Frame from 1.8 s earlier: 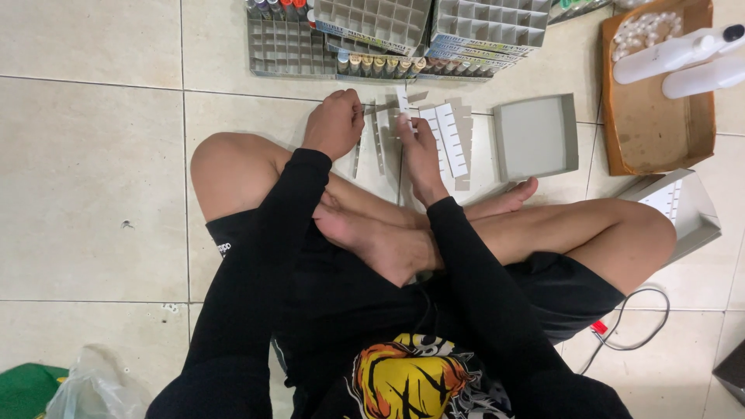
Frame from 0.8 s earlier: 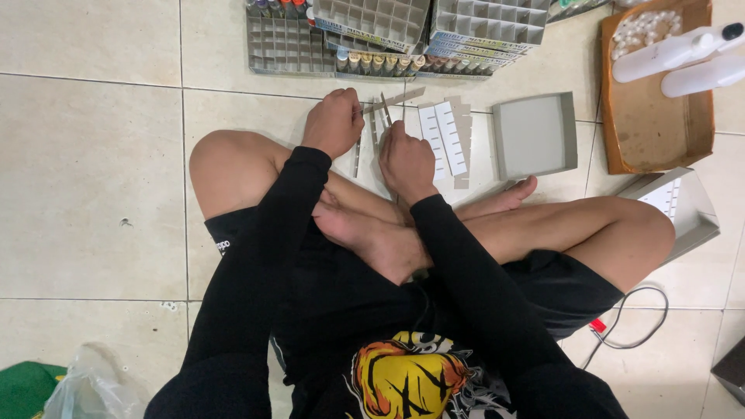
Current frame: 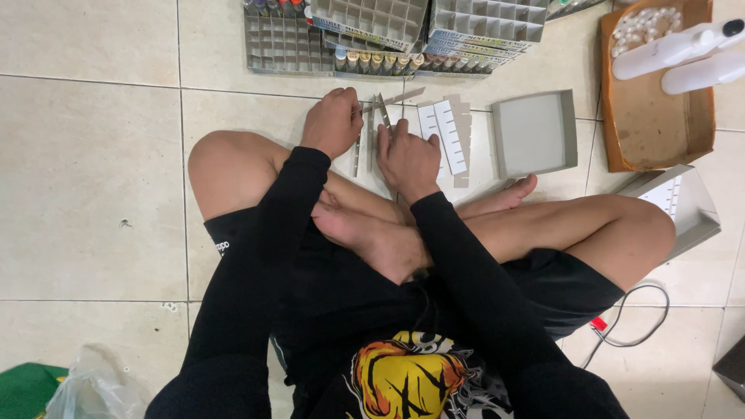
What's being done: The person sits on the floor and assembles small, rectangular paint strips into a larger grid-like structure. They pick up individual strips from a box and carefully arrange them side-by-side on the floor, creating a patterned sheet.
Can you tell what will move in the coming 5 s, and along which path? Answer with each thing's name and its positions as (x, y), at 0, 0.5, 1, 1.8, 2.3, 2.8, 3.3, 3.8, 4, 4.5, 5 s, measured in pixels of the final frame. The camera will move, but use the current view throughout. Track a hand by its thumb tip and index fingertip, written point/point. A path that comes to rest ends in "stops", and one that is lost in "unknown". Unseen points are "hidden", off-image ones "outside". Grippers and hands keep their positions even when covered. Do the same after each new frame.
slotted cardboard divider grid: (374, 116) (372, 124) (371, 124) (371, 129) (377, 129) (378, 130) stops
slotted cardboard strip: (388, 123) (389, 132) (388, 132) (381, 135) stops
slotted cardboard strip: (430, 127) (434, 126) (449, 116) (397, 115) (398, 132) (397, 130) (395, 123) (399, 132) stops
slotted cardboard strip: hidden hidden hidden (417, 109) (423, 123) (422, 118) (407, 115) (409, 130) (409, 129) (410, 131) (406, 123)
slotted cardboard strip: (449, 137) (449, 137) (449, 137) (449, 137) (449, 137) (449, 137) (449, 137) (460, 136) (462, 136) (475, 124) (440, 115)
right hand: (381, 129)/(396, 137) (429, 140)/(442, 142) (453, 126)/(456, 126) (399, 122)/(402, 124) (424, 141)/(438, 140) (426, 123)/(432, 125) (410, 119)/(413, 123) (447, 142)/(464, 138) (449, 142)/(464, 138) (464, 118)/(463, 119) (427, 121)/(427, 122)

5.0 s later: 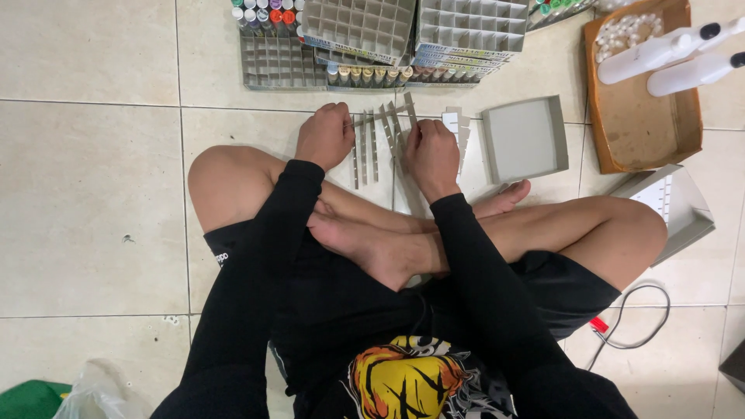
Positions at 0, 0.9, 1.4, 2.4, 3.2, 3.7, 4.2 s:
slotted cardboard strip: (412, 119) (409, 138) (414, 139) hidden hidden hidden hidden
left hand: (345, 129)/(344, 130) (345, 130)/(346, 126) (345, 127)/(348, 119) (357, 120)/(341, 107) (366, 142)/(351, 103) (340, 137)/(333, 107) (336, 121)/(344, 116)
right hand: (418, 129)/(418, 130) (429, 122)/(426, 102) (417, 114)/(410, 109) (410, 126)/(406, 123) (380, 158)/(388, 146) (401, 150)/(390, 143) (418, 171)/(415, 130)

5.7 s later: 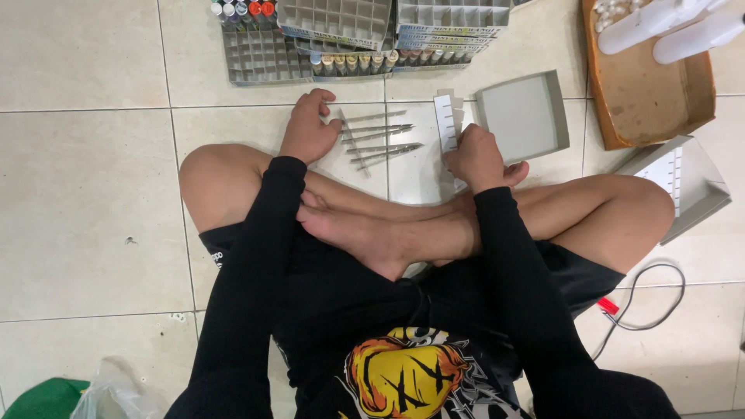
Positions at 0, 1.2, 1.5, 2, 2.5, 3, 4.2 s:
slotted cardboard strip: (446, 126) (397, 89) (337, 97) (294, 110) (295, 112) (294, 110) (285, 111)
left hand: (334, 123)/(332, 102) (338, 103)/(340, 94) (342, 111)/(345, 102) (332, 106)/(337, 99) (332, 110)/(338, 102) (343, 116)/(339, 103) (343, 117)/(340, 105)
right hand: (454, 156)/(463, 146) (444, 135)/(437, 115) (393, 137)/(383, 126) (367, 142)/(372, 136) (363, 144)/(368, 138) stops

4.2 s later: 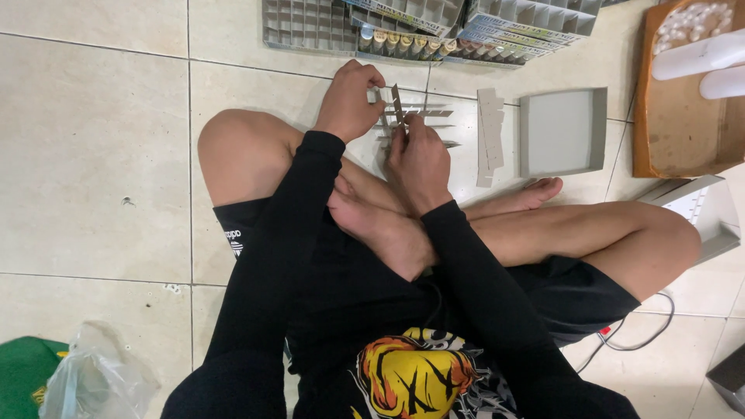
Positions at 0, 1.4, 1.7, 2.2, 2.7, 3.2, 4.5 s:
right hand: (401, 133)/(405, 128) (408, 146)/(408, 133) stops

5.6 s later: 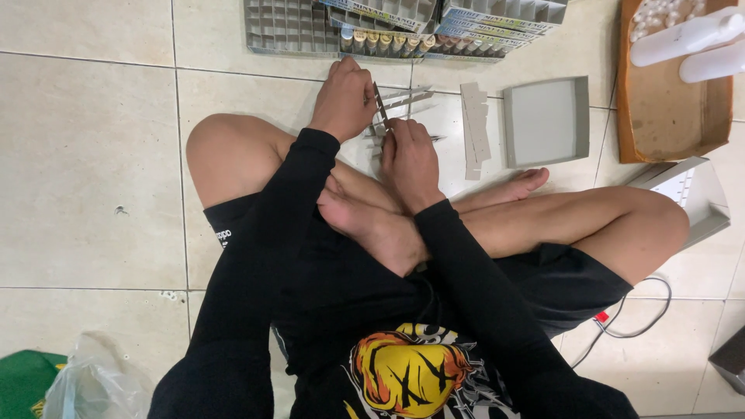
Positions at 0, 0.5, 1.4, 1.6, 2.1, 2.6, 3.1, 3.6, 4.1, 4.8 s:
slotted cardboard strip: (383, 112) (386, 122) (388, 130) (387, 131) (389, 132) (390, 133) (387, 128) (389, 132) (390, 132) (378, 104)
left hand: (367, 97)/(368, 102) (369, 96)/(367, 94) (381, 139)/(374, 142) (380, 134)/(375, 138) (380, 131)/(373, 133) (383, 133)/(379, 132) (384, 146)/(379, 141) (384, 146)/(378, 143) (383, 143)/(379, 144) (370, 93)/(367, 91)
right hand: (393, 138)/(388, 129) (422, 135)/(415, 123) (393, 160)/(406, 166) (394, 159)/(405, 166) (397, 160)/(405, 165) (398, 162)/(407, 155) (403, 163)/(397, 146) (400, 164)/(396, 150) (398, 163)/(394, 150) (384, 115)/(380, 106)

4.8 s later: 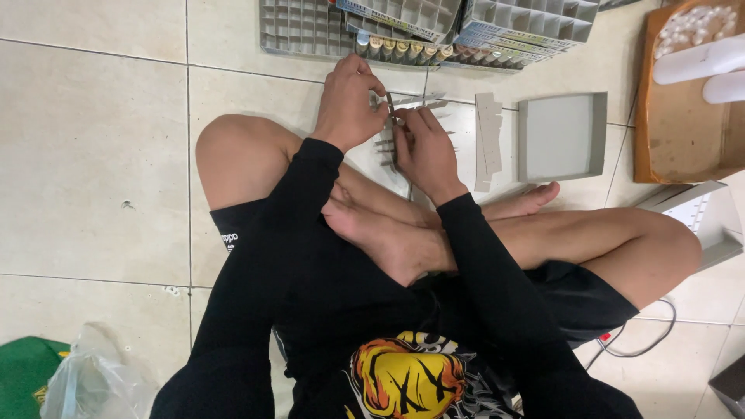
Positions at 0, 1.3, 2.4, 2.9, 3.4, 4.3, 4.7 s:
slotted cardboard strip: (392, 114) (394, 112) (396, 114) (396, 118) (399, 129) (393, 125) (394, 118)
left hand: (385, 102)/(382, 100) (378, 102)/(381, 108) (387, 107)/(383, 103) (385, 113)/(386, 115) (382, 113)/(386, 117) (387, 113)/(388, 115) (379, 102)/(384, 108)
right hand: (398, 127)/(395, 117) (400, 122)/(396, 118) (398, 123)/(399, 116) (423, 116)/(414, 104) (426, 111)/(425, 102) (398, 120)/(405, 127) (400, 121)/(404, 126)

